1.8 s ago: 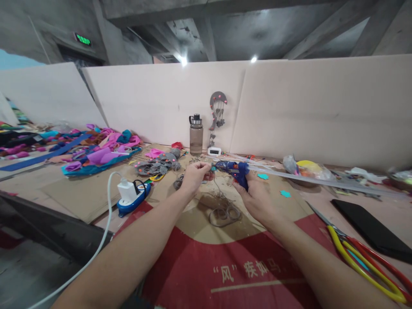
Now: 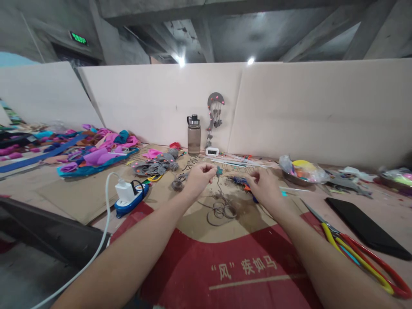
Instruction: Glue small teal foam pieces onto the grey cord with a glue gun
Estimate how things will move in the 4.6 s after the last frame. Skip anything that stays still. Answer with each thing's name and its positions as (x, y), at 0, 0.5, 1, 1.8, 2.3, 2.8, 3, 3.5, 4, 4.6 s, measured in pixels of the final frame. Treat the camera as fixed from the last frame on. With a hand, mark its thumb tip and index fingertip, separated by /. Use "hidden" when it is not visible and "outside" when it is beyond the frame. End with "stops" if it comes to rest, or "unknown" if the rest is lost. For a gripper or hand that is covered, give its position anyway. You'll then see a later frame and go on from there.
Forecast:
small teal foam piece: (219, 171) (226, 176) (228, 179) (237, 178) (246, 176) (250, 173) (251, 172) (241, 176) (230, 182) (228, 179)
left hand: (218, 169)/(216, 172) (225, 175)/(224, 176) (228, 179)/(226, 180) (212, 172)/(214, 172) (203, 164)/(204, 166) (196, 161)/(197, 170) (202, 163)/(201, 166) (205, 163)/(203, 167) (231, 183)/(230, 185) (228, 177)/(226, 178)
right hand: (246, 177)/(251, 178) (229, 179)/(231, 175) (230, 179)/(231, 180) (241, 179)/(242, 181) (250, 178)/(249, 179) (255, 174)/(255, 177) (255, 174)/(254, 176) (245, 177)/(245, 179) (233, 182)/(236, 184) (232, 179)/(232, 178)

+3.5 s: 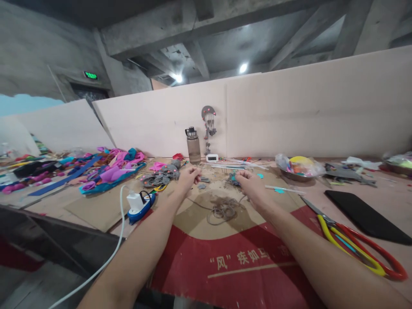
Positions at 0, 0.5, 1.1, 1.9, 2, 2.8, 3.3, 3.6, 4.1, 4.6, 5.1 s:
small teal foam piece: (234, 178) (224, 184) (221, 181) (217, 180) (218, 180) (222, 180) stops
left hand: (202, 170)/(201, 174) (223, 185)/(224, 187) (221, 180)/(219, 181) (217, 178)/(216, 179) (218, 178)/(217, 179) (221, 179)/(221, 179) (223, 181)/(220, 181) stops
right hand: (237, 178)/(237, 180) (225, 184)/(229, 185) (222, 181)/(225, 180) (224, 181)/(223, 178) (223, 181)/(224, 179) (225, 181)/(226, 181) (224, 182)/(226, 185) (224, 182)/(226, 184) (226, 182)/(226, 180) (226, 183)/(228, 185) (226, 183)/(224, 183)

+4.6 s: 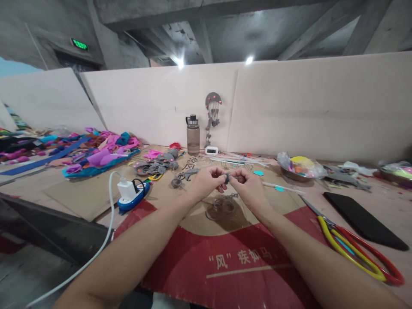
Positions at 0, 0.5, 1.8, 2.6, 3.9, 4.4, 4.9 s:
blue glue gun: hidden hidden hidden (244, 180) (233, 162) stops
small teal foam piece: (227, 178) (225, 177) (223, 174) (211, 165) stops
left hand: (227, 178)/(227, 178) (226, 175)/(225, 177) (222, 174)/(219, 174) (210, 165)/(207, 165) stops
right hand: (230, 177)/(231, 179) (230, 177)/(228, 177) (232, 175)/(232, 179) (246, 188)/(249, 188) (232, 175)/(232, 161) (232, 176)/(231, 164) (233, 177)/(232, 165)

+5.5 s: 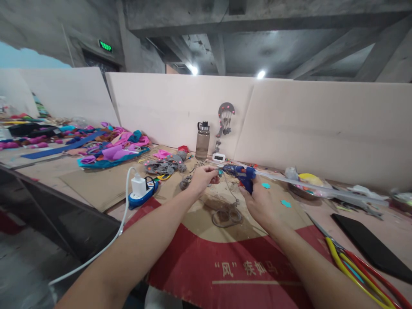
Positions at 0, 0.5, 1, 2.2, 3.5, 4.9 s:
small teal foam piece: (220, 173) (220, 173) (218, 171) (231, 181) (234, 184) (234, 182)
left hand: (220, 172)/(218, 172) (220, 172)/(219, 172) (219, 170)/(217, 169) (230, 181)/(229, 180) (233, 184)/(233, 182) (234, 184)/(235, 185)
right hand: (242, 186)/(242, 176) (242, 186)/(242, 176) (243, 184)/(244, 179) (238, 184)/(237, 184) (240, 182)/(239, 185) (239, 181)/(234, 185)

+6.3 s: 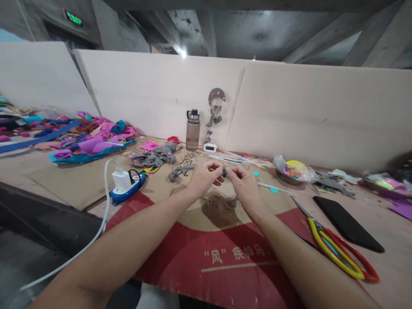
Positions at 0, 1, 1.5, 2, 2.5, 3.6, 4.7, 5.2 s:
small teal foam piece: (224, 172) (226, 175) (223, 171) (222, 171) (223, 172) (220, 170) (174, 147) (169, 148)
left hand: (225, 168)/(223, 171) (228, 173)/(227, 176) (225, 167)/(223, 172) (223, 168)/(221, 171) (226, 169)/(222, 173) (221, 169)/(218, 171) (174, 147)/(172, 147) (168, 149)/(166, 150)
right hand: (228, 170)/(228, 176) (228, 173)/(230, 179) (226, 176)/(226, 177) (226, 173)/(225, 179) (228, 172)/(230, 174) (226, 174)/(224, 174) (312, 149)/(302, 155) unknown

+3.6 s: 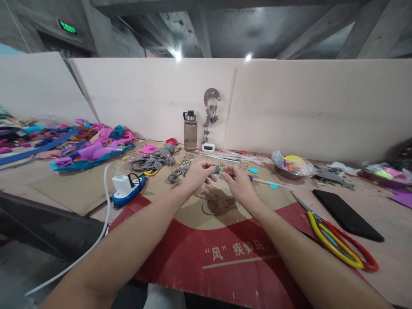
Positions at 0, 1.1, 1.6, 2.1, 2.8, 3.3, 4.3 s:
blue glue gun: (250, 179) (250, 179) (250, 179) (250, 179) (242, 179) (247, 162) (235, 163)
small teal foam piece: (218, 169) (172, 149) (167, 150) (170, 148) (201, 151) (206, 154) (208, 158)
left hand: (219, 168)/(216, 170) (172, 149)/(170, 149) (166, 152)/(165, 152) (169, 149)/(169, 149) (201, 150)/(199, 152) (206, 154)/(204, 157) (209, 157)/(207, 159)
right hand: (224, 173)/(223, 173) (303, 143)/(294, 150) unknown

